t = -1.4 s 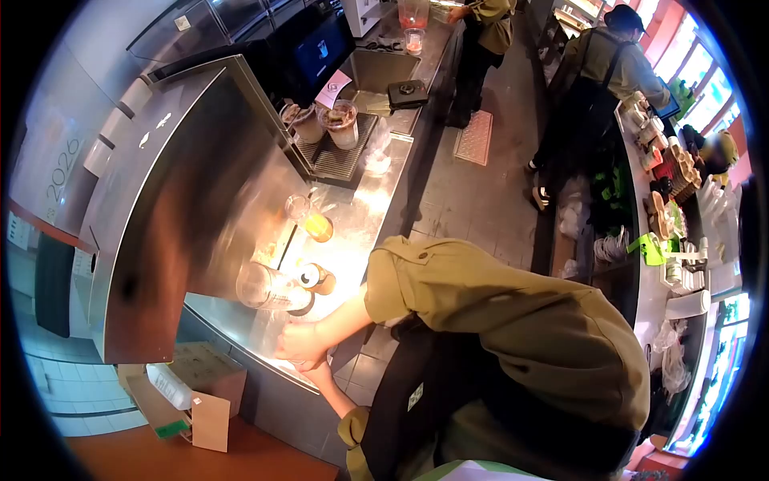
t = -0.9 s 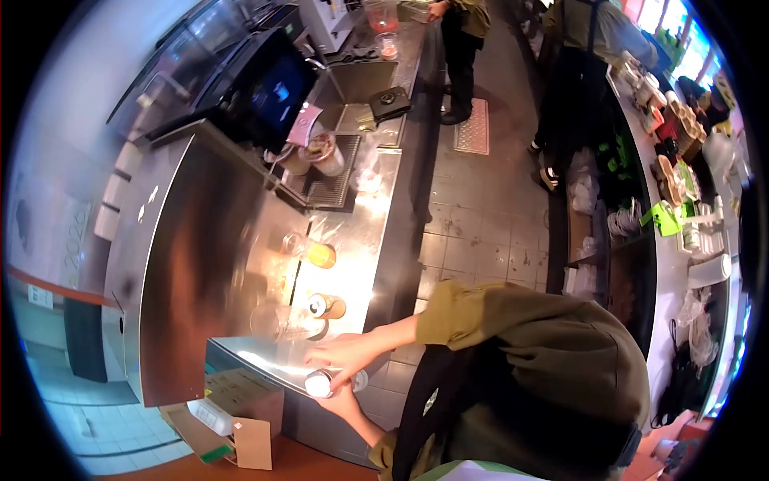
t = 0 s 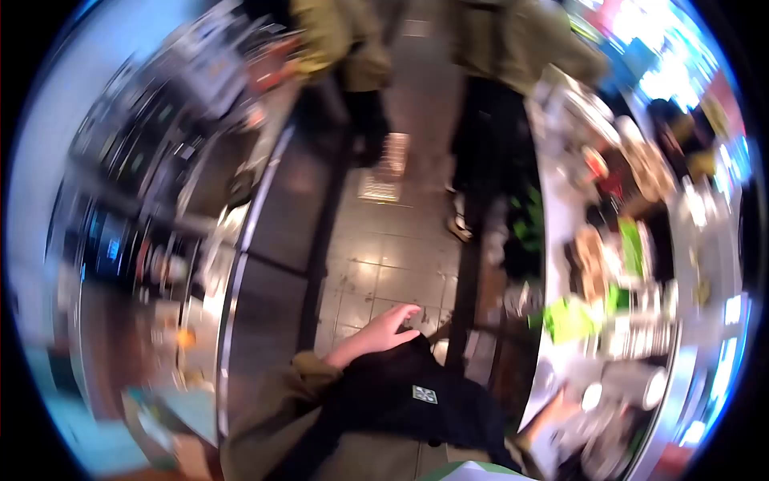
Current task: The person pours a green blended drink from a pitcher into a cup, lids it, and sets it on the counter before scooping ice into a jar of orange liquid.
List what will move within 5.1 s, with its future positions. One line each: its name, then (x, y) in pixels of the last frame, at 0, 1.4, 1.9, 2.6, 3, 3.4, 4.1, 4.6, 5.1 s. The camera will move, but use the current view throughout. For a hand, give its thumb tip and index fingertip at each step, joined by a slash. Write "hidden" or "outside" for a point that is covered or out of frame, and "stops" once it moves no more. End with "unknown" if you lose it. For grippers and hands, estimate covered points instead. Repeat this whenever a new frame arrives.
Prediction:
clear plastic drink cup: (256, 113) (256, 113) (256, 113) (256, 113) (256, 113) (256, 113) (256, 113) (244, 125) (225, 151)
clear blender pitcher: hidden (98, 133) (133, 133) (198, 137) (199, 152) (213, 143) (259, 106) (249, 96) (209, 121)
black square pitcher lid: hidden (81, 137) (126, 147) (209, 167) (198, 162) (186, 194) (257, 213) (251, 220) (251, 220)
clear hinged blender cover: hidden (84, 111) (97, 109) (118, 105) (118, 105) hidden hidden hidden hidden
left hand: (417, 334)/(417, 309) (67, 116)/(68, 115) unknown
right hand: (567, 381)/(584, 390) (109, 127)/(110, 117) unknown

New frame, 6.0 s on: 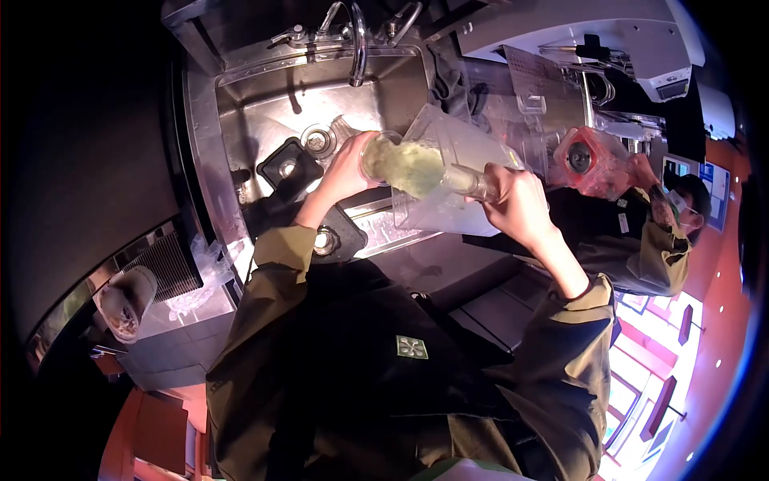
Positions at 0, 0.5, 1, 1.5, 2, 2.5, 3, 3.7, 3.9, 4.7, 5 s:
clear plastic drink cup: (381, 158) (380, 157) (381, 159) (380, 160) (376, 157) (368, 152) (373, 157) (359, 149) (346, 147) (256, 220) (258, 215)
clear blender pitcher: (451, 171) (449, 169) (453, 172) (444, 169) (449, 167) (466, 165) (463, 172) (454, 169) (461, 149) (325, 117) (322, 135)
left hand: (381, 182)/(375, 132) (382, 182)/(374, 132) (382, 183)/(371, 133) (386, 183)/(369, 133) (383, 182)/(363, 134) (376, 179)/(351, 130) (381, 179)/(353, 129) (374, 172)/(337, 126) (358, 174)/(319, 131) (285, 230)/(225, 205) (288, 228)/(227, 203)
right hand: (478, 195)/(495, 186) (475, 193)/(493, 181) (476, 194)/(493, 184) (477, 193)/(489, 183) (490, 194)/(497, 184) (513, 194)/(522, 178) (507, 193)/(513, 170) (501, 192)/(518, 191) (508, 180)/(523, 188) (346, 153)/(338, 148) (338, 169)/(337, 164)

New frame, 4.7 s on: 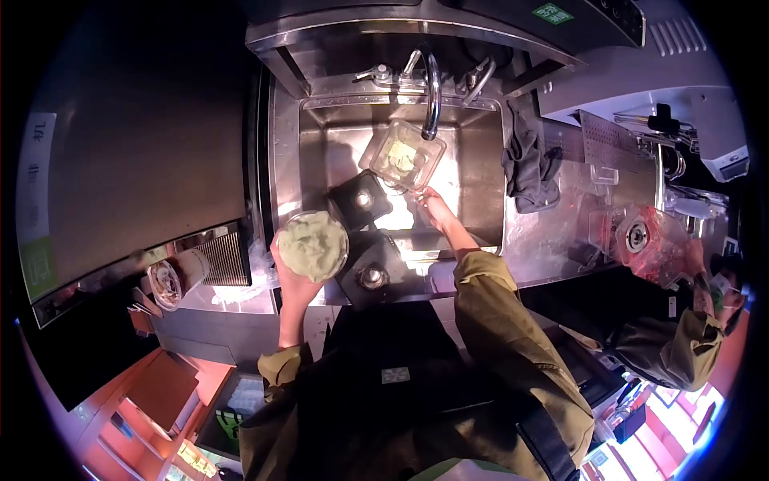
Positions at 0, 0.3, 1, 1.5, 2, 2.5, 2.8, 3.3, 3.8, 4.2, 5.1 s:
clear plastic drink cup: (312, 245) (315, 242) (329, 267) (407, 314) outside outside outside stops
clear blender pitcher: (402, 158) (396, 174) (406, 176) (406, 176) hidden hidden hidden hidden hidden hidden hidden
left hand: (338, 261)/(287, 225) (341, 259)/(290, 224) (354, 285)/(301, 242) (403, 315)/(416, 289) (341, 479)/outside outside outside (282, 479)/(297, 480) outside outside outside
right hand: (416, 198)/(408, 191) (405, 212)/(406, 205) (447, 87)/(439, 64) (468, 354)/(479, 352) (318, 454)/(325, 457) (248, 475)/(252, 480) (252, 479)/outside outside outside outside outside

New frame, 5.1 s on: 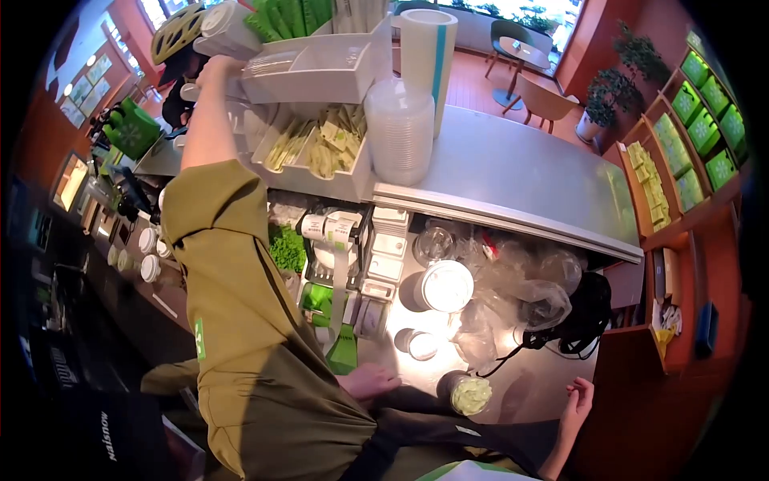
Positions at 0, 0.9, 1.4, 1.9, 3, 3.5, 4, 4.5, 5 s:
clear dome cup lid: hidden hidden hidden (532, 468) (471, 398) stops
left hand: (242, 57)/(226, 62) (340, 430)/(385, 428) outside (532, 478)/(521, 456) (474, 401)/(448, 390) (470, 402)/(447, 395) (470, 397)/(440, 390) (468, 399)/(435, 392) (473, 397)/(443, 388)
right hand: (574, 391)/(576, 380) (570, 372)/(567, 365) (573, 409)/(571, 403) (547, 476)/(526, 441) (476, 400)/(467, 371) (469, 414)/(465, 392) stops

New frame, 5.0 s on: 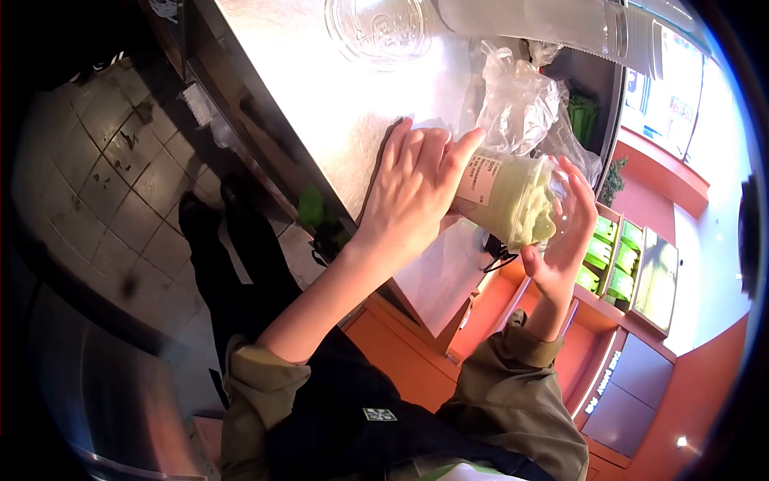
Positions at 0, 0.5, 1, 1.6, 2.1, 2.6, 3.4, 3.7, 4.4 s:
clear plastic drink cup: (499, 192) (511, 196) (539, 203) (565, 211) (567, 224) (576, 233) (548, 228) (550, 225) (624, 268)
clear dome cup lid: (541, 204) (546, 206) (545, 206) (544, 207) (541, 210) (548, 214) (541, 215) (543, 214) (587, 237)
left hand: (450, 207)/(475, 126) (501, 227)/(506, 165) (515, 221)/(519, 171) (532, 184)/(527, 157) (520, 228)/(530, 166) (520, 207)/(535, 162) (509, 249)/(514, 173) (505, 236)/(519, 181) (569, 257)/(607, 200)
right hand: (518, 248)/(575, 171) (512, 239)/(572, 175) (508, 235)/(570, 179) (518, 245)/(570, 181) (511, 244)/(578, 182) (538, 249)/(591, 199) (569, 231)/(578, 186) (572, 232)/(576, 183) (599, 228)/(579, 181)

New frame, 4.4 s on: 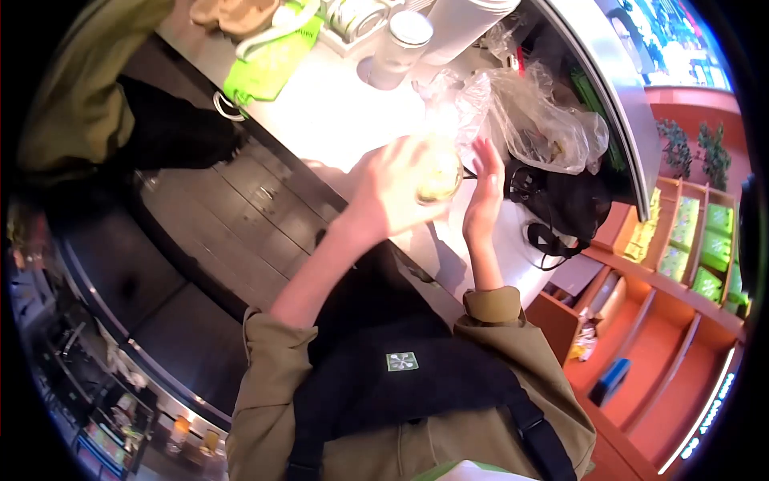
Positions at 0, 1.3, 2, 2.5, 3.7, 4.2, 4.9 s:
clear plastic drink cup: (435, 176) (422, 184) (438, 184) (228, 418) (78, 169) (95, 134) (22, 241)
clear dome cup lid: (440, 172) (425, 179) (436, 157) (43, 343) (64, 177) (79, 144) hidden
left hand: (436, 191)/(432, 141) (441, 204)/(414, 156) (431, 194)/(443, 127) unknown
right hand: (493, 165)/(480, 139) (409, 217)/(436, 185) (447, 195)/(461, 164) (356, 428)/(242, 247) unknown

